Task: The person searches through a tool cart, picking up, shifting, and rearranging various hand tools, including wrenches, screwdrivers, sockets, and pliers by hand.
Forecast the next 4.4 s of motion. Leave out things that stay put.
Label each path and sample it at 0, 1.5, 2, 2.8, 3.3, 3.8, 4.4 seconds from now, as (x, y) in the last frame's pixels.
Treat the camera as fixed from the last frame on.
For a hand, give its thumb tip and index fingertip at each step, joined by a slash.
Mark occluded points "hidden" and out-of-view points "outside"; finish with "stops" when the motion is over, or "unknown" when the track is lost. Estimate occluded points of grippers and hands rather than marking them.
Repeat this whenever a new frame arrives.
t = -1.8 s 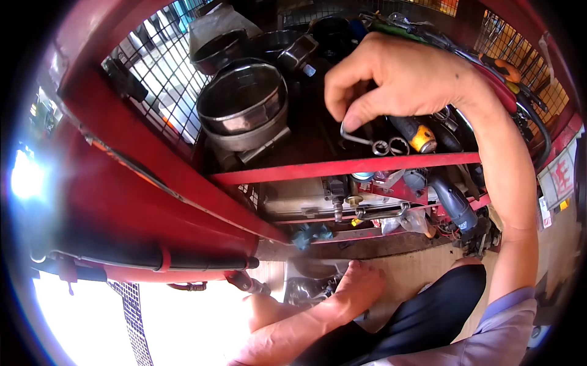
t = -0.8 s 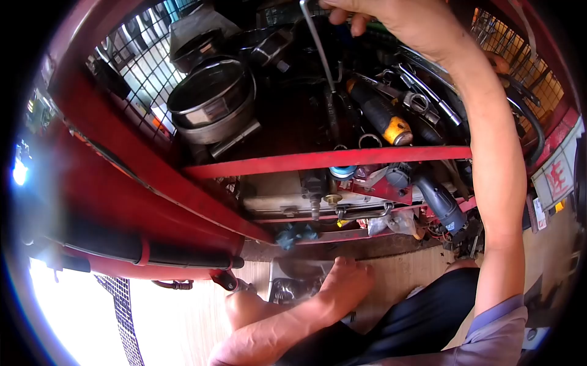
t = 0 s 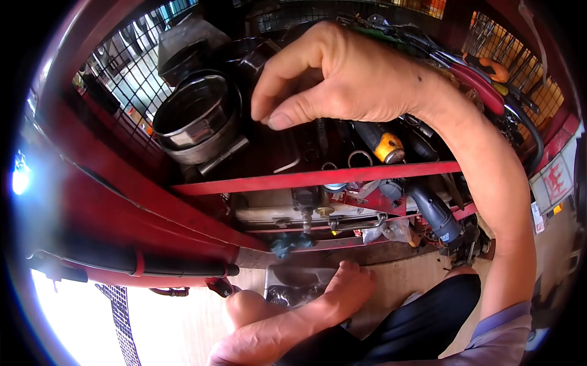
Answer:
bunch of tools with plastic bag: (440, 66) (440, 66) (440, 66) (432, 77) (436, 72) (453, 79) (513, 107)
left hand: (357, 290)/(364, 276) (368, 294)/(371, 278) (370, 289)/(372, 273) (383, 298)/(387, 289) (371, 296)/(379, 284) (379, 299)/(381, 286) (431, 226)/(445, 224)
right hand: (276, 126)/(261, 117) (332, 83)/(323, 69) (343, 75)/(346, 62) (460, 97)/(460, 81) (466, 85)/(471, 74) (474, 87)/(474, 71) (535, 112)/(535, 71)

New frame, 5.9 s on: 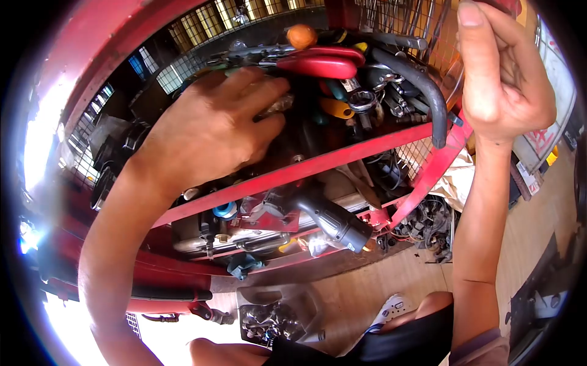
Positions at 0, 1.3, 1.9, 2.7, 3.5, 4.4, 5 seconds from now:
yellow-handled screwdriver: hidden hidden hidden hidden hidden (269, 107) (327, 106)
bunch of tools with plastic bag: (273, 96) (211, 70) (176, 70) (158, 74) hidden hidden hidden
red-handled cutters: (319, 63) (291, 44) (280, 37) (263, 24) hidden hidden (254, 37)
left hand: (251, 136)/(264, 117) (215, 100)/(216, 57) (195, 90)/(190, 46) (198, 97)/(185, 56) (184, 90)/(178, 54) (191, 92)/(187, 58) (203, 99)/(183, 56)
right hand: (471, 18)/(467, 19) (452, 15)/(453, 6) (309, 101)/(302, 80) (263, 89)/(257, 77) (241, 86)/(253, 74) (294, 125)/(297, 83) (355, 130)/(358, 101)

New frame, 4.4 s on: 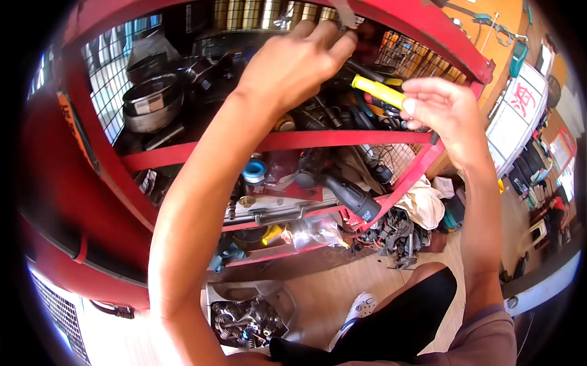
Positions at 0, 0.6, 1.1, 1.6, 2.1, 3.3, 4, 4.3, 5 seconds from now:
yellow-handled screwdriver: (380, 91) (389, 106) (375, 111) (370, 119) (370, 120) (363, 131) stops
bunch of tools with plastic bag: hidden hidden (331, 45) (327, 45) (323, 45) (332, 61) (332, 53) (334, 49) (329, 46)
left hand: (323, 57)/(347, 39) (319, 67)/(345, 35) (315, 61)/(331, 25) (314, 62)/(325, 27) (312, 66)/(311, 36) (323, 66)/(308, 47) (327, 66)/(321, 49) (323, 59)/(316, 40) (319, 60)/(311, 45)
right hand: (410, 102)/(402, 87) (408, 120)/(408, 108) (397, 124)/(398, 114) (393, 125)/(395, 114) (394, 126)/(394, 114) (277, 141)/(295, 106) (292, 160)/(290, 117) (358, 115)/(353, 101) (391, 109)/(385, 102)

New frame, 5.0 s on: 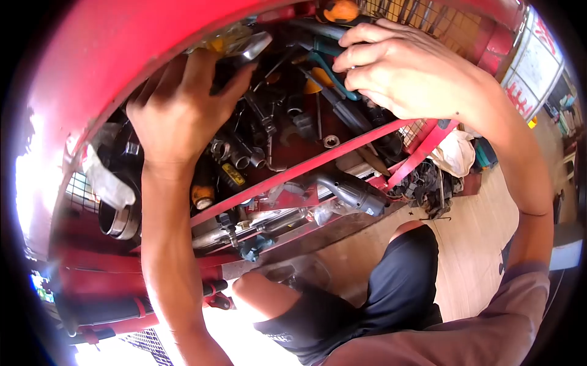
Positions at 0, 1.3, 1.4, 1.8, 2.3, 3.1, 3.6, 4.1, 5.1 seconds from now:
teal-handled pliers: (332, 62) hidden hidden hidden hidden (324, 94) stops
long steel socket extension: (260, 112) (260, 112) (260, 112) (260, 112) (260, 112) (260, 112) (276, 106) (273, 122) (273, 122)
left hand: (237, 66)/(208, 65) (244, 61)/(203, 81) (241, 62)/(205, 70) (245, 59)/(203, 79) (244, 63)/(205, 77) (245, 60)/(200, 77) stops
right hand: (370, 89)/(359, 81) (318, 95)/(337, 89) (335, 91)/(354, 85) (348, 67)/(347, 64) (314, 78)/(290, 70) (307, 70)/(283, 60) (290, 72)/(274, 73) (310, 66)/(294, 68) (354, 71)/(341, 64)

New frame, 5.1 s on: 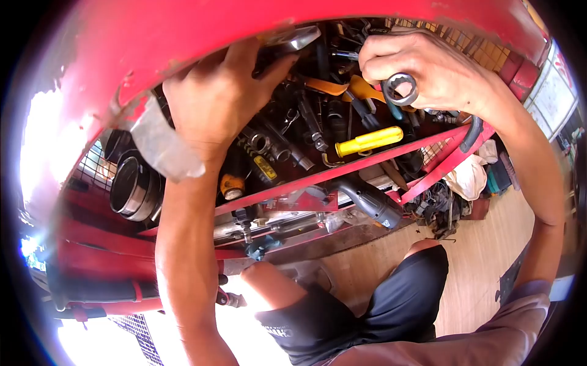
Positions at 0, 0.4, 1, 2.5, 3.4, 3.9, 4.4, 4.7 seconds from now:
large combination wrench: (396, 84) (408, 60) (428, 99) (309, 244) (257, 168) (252, 172) (247, 177) (247, 177)
orange-handled pliers: (325, 87) (325, 87) (325, 87) (325, 87) (325, 87) (325, 87) (325, 87) (311, 86)
black and yellow handled pliers: hidden hidden (384, 36) (389, 50) stops
left hand: (289, 56)/(246, 64) (288, 55)/(243, 65) (288, 52)/(247, 64) (300, 53)/(259, 42) (296, 58)/(259, 28) (293, 53)/(252, 37) (288, 55)/(247, 38) (280, 56)/(240, 43)
right hand: (394, 86)/(384, 77) (395, 66)/(388, 65) (412, 101)/(402, 82) (291, 196)/(308, 189) (279, 155)/(266, 140) (241, 219)/(236, 175) (271, 233)/(247, 164) (318, 101)/(332, 87)

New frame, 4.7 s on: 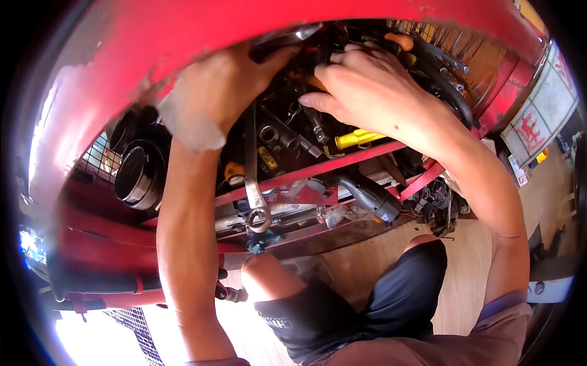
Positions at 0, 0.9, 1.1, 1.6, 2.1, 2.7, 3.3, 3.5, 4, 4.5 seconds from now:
orange-handled pliers: (314, 82) (382, 38) (425, 28) (430, 57) hidden hidden hidden hidden hidden hidden
bunch of tools with plastic bag: (289, 36) (289, 34) (287, 34) (285, 37) (287, 32) (287, 32) (283, 31) (284, 31) (278, 31) (268, 28)
dark tubular socket wrench: hidden hidden hidden hidden hidden hidden hidden (343, 69) (351, 42) (371, 23)
left hand: (285, 53)/(247, 40) (292, 40)/outside (288, 51)/(250, 42) (289, 53)/(256, 39) (285, 51)/(245, 49) (286, 48)/(241, 54) (283, 48)/(235, 52) (289, 48)/(243, 47) (286, 50)/(248, 37) (281, 46)/(242, 54)
right hand: (320, 96)/(333, 83) (414, 46)/(424, 42) (441, 41)/(447, 36) (426, 64)/(436, 56) (344, 63)/(322, 54) (326, 75)/(306, 60) (350, 75)/(341, 69) (361, 71)/(357, 62) (369, 57)/(374, 46) (394, 41)/(412, 53)

